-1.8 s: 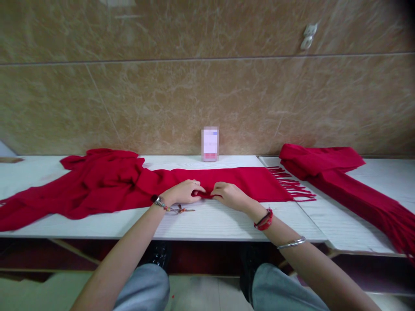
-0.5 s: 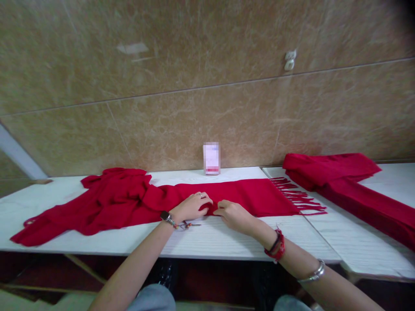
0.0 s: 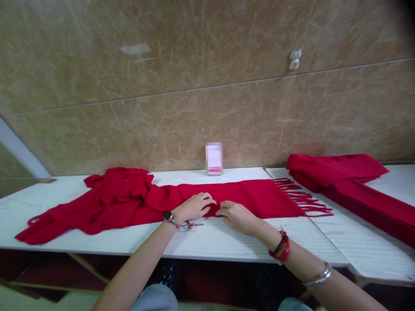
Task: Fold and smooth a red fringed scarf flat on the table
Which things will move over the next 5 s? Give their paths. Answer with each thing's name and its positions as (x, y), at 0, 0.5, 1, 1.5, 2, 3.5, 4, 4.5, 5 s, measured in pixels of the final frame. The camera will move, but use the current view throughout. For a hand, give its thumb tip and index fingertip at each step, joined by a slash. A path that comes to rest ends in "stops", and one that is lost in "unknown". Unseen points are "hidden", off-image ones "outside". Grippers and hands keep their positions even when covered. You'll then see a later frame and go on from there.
red fringed scarf: (198, 189) (198, 189) (197, 189) (198, 191) (201, 189) (187, 189) stops
left hand: (211, 208)/(218, 206) (212, 208)/(220, 204) (210, 208)/(217, 201) (210, 211)/(223, 210) (218, 204)/(227, 201) (219, 197)/(220, 188) (216, 198)/(218, 189) (215, 197)/(216, 188) unknown
right hand: (225, 215)/(216, 216) (225, 215)/(217, 217) (224, 214)/(215, 211) (229, 215)/(225, 217) (231, 213)/(224, 217) (223, 207)/(221, 197) (243, 201)/(238, 195) unknown

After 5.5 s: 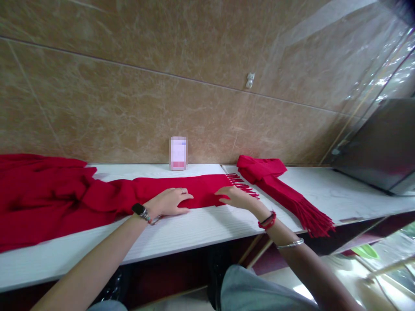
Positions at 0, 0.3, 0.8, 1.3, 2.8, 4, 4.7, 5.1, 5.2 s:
red fringed scarf: (159, 185) (160, 183) (162, 183) (162, 188) (163, 187) (158, 189) (139, 198) stops
left hand: (188, 207)/(193, 197) (180, 204)/(196, 199) (185, 203)/(192, 204) (187, 211)/(196, 211) (183, 217)/(193, 203) (192, 209)/(192, 189) (182, 212)/(181, 192) (151, 196)/(150, 184) (144, 197)/(142, 185)
right hand: (220, 198)/(213, 194) (224, 202)/(213, 199) (224, 200)/(217, 201) (226, 205)/(221, 206) (221, 201)/(218, 202) (212, 205)/(205, 199) (206, 200)/(199, 196) (180, 194)/(180, 181) (163, 199)/(164, 185)

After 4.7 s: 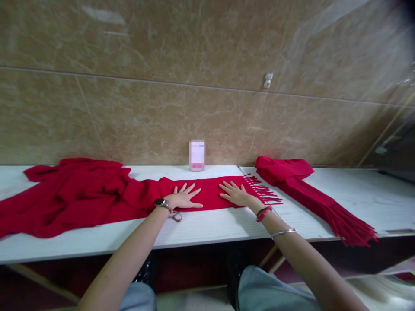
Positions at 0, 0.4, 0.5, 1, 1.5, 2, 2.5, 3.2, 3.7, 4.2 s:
left hand: (202, 208)/(201, 190) (176, 193)/(174, 182) (170, 194)/(167, 183) (170, 199)/(172, 187) (169, 199)/(177, 196) (169, 197)/(176, 195) (177, 198)/(179, 196) (176, 198)/(179, 200) (167, 213)/(182, 208) (165, 220)/(182, 209)
right hand: (224, 199)/(218, 195) (201, 192)/(200, 180) (186, 196)/(186, 183) (186, 201)/(184, 190) (206, 201)/(193, 195) (193, 199)/(193, 199) (193, 196)/(193, 197) (195, 197)/(195, 198) (195, 204)/(192, 207) (193, 195)/(185, 193)

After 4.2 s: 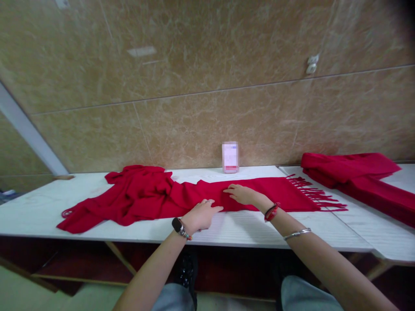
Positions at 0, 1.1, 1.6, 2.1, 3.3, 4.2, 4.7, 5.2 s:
right hand: (231, 196)/(223, 194) (217, 187)/(212, 182) (230, 189)/(225, 181) unknown

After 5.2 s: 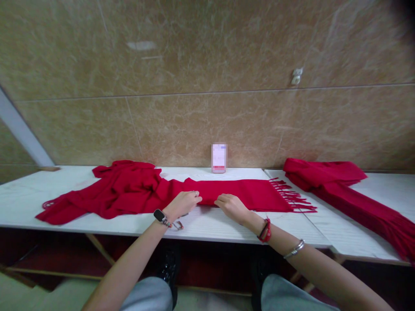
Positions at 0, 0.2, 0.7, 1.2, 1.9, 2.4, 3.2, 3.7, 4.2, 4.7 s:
left hand: (195, 203)/(198, 203) (196, 203)/(197, 204) (192, 206)/(202, 208) (196, 206)/(199, 206) (200, 205)/(203, 207) (191, 213)/(205, 213) (192, 205)/(188, 196) (188, 197)/(190, 191) (191, 196)/(191, 188) (196, 190)/(197, 186)
right hand: (217, 205)/(217, 207) (217, 206)/(216, 208) (216, 210)/(209, 211) (216, 207)/(211, 203) (214, 205)/(212, 208) (216, 205)/(210, 206) (211, 207)/(207, 201) (199, 196)/(198, 188) (232, 196)/(229, 193) (233, 183)/(229, 177)

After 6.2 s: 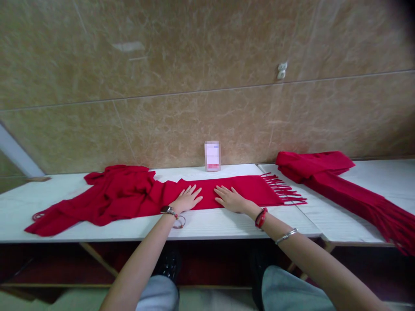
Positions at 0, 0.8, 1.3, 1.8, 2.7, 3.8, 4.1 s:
left hand: (202, 198)/(201, 189) (190, 204)/(198, 205) (195, 203)/(198, 206) (189, 210)/(204, 211) (204, 209)/(203, 196) (200, 191)/(198, 184) (199, 189)/(199, 183)
right hand: (217, 201)/(213, 193) (212, 208)/(205, 202) (214, 203)/(212, 206) (218, 207)/(207, 210) (218, 202)/(211, 195) unknown

